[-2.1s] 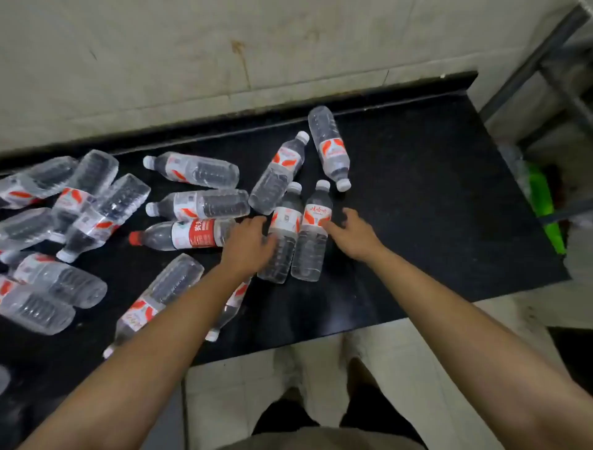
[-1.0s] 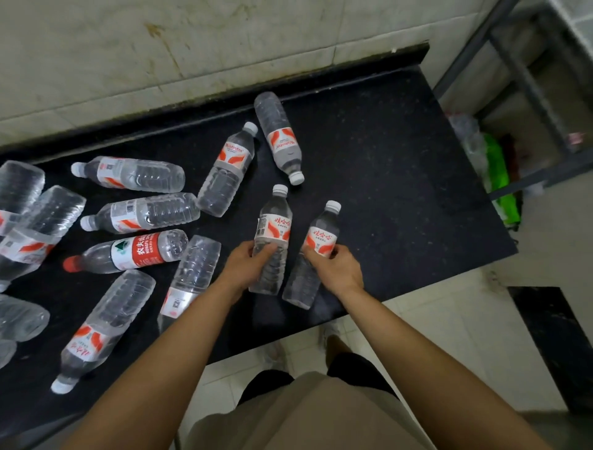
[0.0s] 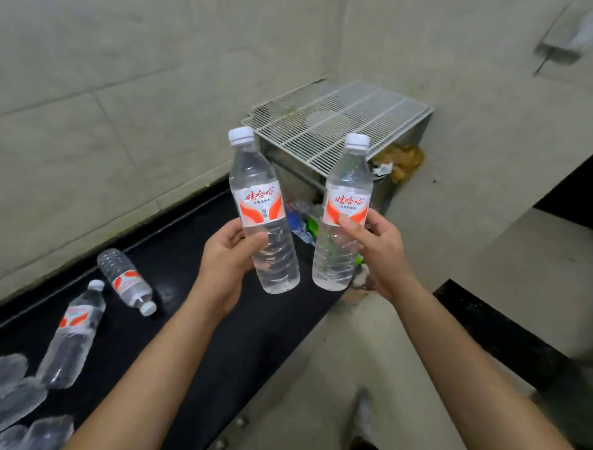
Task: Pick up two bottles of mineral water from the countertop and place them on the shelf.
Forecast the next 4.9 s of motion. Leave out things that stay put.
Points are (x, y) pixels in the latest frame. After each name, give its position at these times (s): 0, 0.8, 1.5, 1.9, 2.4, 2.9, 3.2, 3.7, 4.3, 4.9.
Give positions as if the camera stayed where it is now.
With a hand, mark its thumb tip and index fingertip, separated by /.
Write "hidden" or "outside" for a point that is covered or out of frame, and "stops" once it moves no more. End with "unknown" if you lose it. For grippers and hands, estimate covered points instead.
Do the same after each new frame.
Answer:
white-capped water bottle: (264, 213) (363, 76) (307, 55) (288, 63) stops
white-capped water bottle: (343, 213) (395, 76) (329, 48) (304, 50) (300, 57) (299, 57) (303, 53) stops
left hand: (266, 240)/(267, 223) (378, 73)/(364, 80) (318, 50)/(304, 54) (300, 60)/(289, 60) (296, 60)/(284, 56) (299, 59)/(287, 54) (290, 29)/(262, 23) (270, 128)/(235, 123) (151, 414)/outside outside
right hand: (339, 222)/(340, 210) (394, 81)/(392, 68) (329, 49)/(325, 37) (308, 52)/(299, 40) (309, 67)/(300, 60) (307, 68)/(300, 59) (319, 31)/(323, 7) (283, 104)/(267, 67) (160, 313)/(109, 265) outside

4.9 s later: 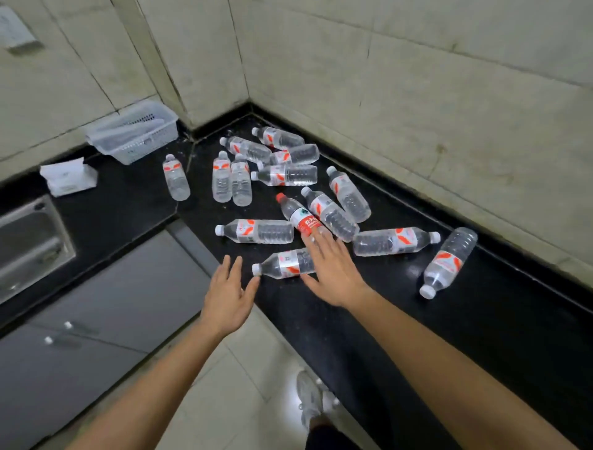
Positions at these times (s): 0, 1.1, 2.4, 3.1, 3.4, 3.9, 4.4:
white-capped water bottle: (256, 231) (255, 232) outside hidden hidden hidden hidden
white-capped water bottle: (289, 264) (299, 268) outside hidden hidden hidden hidden
left hand: (257, 275)/(237, 255) (251, 214)/(253, 226) outside unknown
right hand: (301, 270)/(307, 231) (270, 275)/(286, 249) outside unknown

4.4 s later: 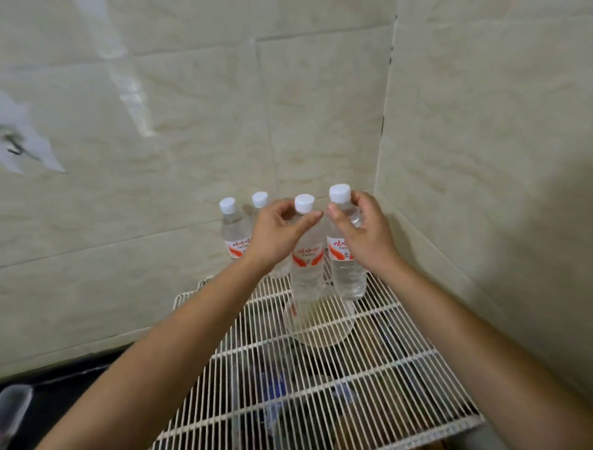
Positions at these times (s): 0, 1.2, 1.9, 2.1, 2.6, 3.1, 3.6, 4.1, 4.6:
white-capped water bottle: (307, 251) (298, 229) (292, 221) stops
white-capped water bottle: (345, 243) (326, 220) (322, 226) stops
left hand: (320, 214)/(312, 213) (310, 201)/(296, 188) (274, 165)/(263, 153) (207, 181)/(194, 160) outside outside outside outside outside
right hand: (328, 207)/(337, 202) (315, 190)/(326, 187) (322, 188)/(339, 165) (308, 181)/(321, 155) (81, 323)/(94, 284) outside outside outside outside

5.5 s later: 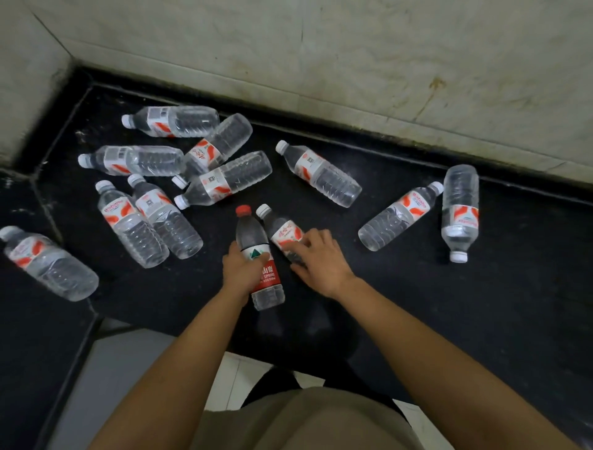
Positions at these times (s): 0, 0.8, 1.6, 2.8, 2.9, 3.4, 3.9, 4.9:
red-capped water bottle: (258, 258) (266, 241) outside outside outside outside outside outside
white-capped water bottle: (287, 238) (339, 251) outside outside outside outside outside outside
left hand: (266, 254)/(248, 242) (274, 242)/(271, 239) outside unknown
right hand: (294, 263)/(288, 240) (325, 270)/(341, 246) outside unknown

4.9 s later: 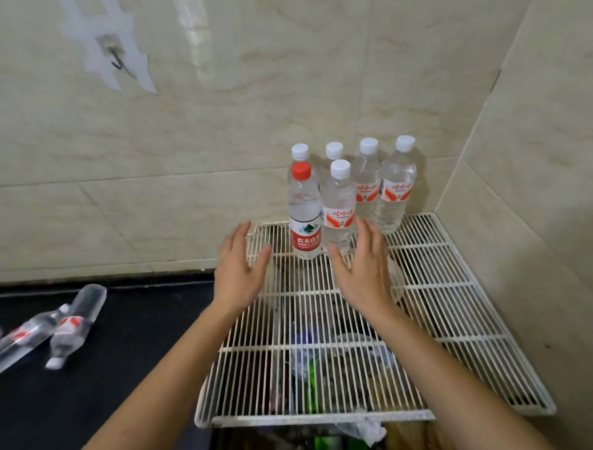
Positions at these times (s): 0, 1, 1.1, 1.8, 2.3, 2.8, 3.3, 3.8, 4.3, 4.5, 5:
white-capped water bottle: (28, 338) (28, 338) (28, 338) (28, 338) (42, 336) (7, 378) (7, 380) (6, 381) outside outside outside
white-capped water bottle: (76, 325) (76, 325) (76, 325) (76, 325) (79, 323) (55, 363) (12, 370) (7, 377) outside outside outside
left hand: (269, 244)/(246, 220) outside outside outside (4, 365)/(2, 333) outside outside outside outside outside outside
right hand: (331, 242)/(360, 214) outside outside (39, 355)/(70, 327) (43, 363)/(87, 343) (22, 412)/(61, 382) outside/(13, 345) outside/(5, 355) outside outside outside

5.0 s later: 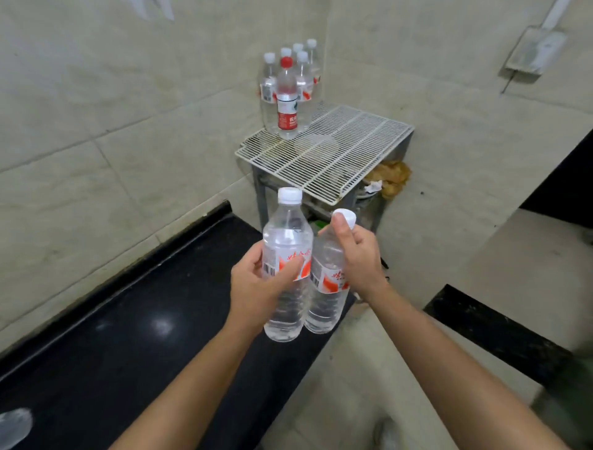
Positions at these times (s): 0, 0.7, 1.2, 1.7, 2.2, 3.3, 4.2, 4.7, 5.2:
white-capped water bottle: (286, 265) (426, 152) (375, 87) (352, 90) (342, 66) (337, 65) hidden hidden hidden
white-capped water bottle: (330, 274) (457, 149) (396, 81) (362, 85) (350, 71) (340, 67) hidden hidden hidden
left hand: (302, 262)/(291, 252) (447, 144)/(420, 137) (388, 83)/(366, 66) (359, 70)/(345, 63) (350, 46)/(333, 48) (323, 21)/(303, 5) (287, 209)/(242, 199) outside unknown
right hand: (335, 210)/(325, 242) (459, 102)/(449, 121) (395, 45)/(389, 65) (354, 52)/(350, 65) (346, 36)/(338, 51) (336, 24)/(332, 18) (280, 168)/(254, 129) outside outside

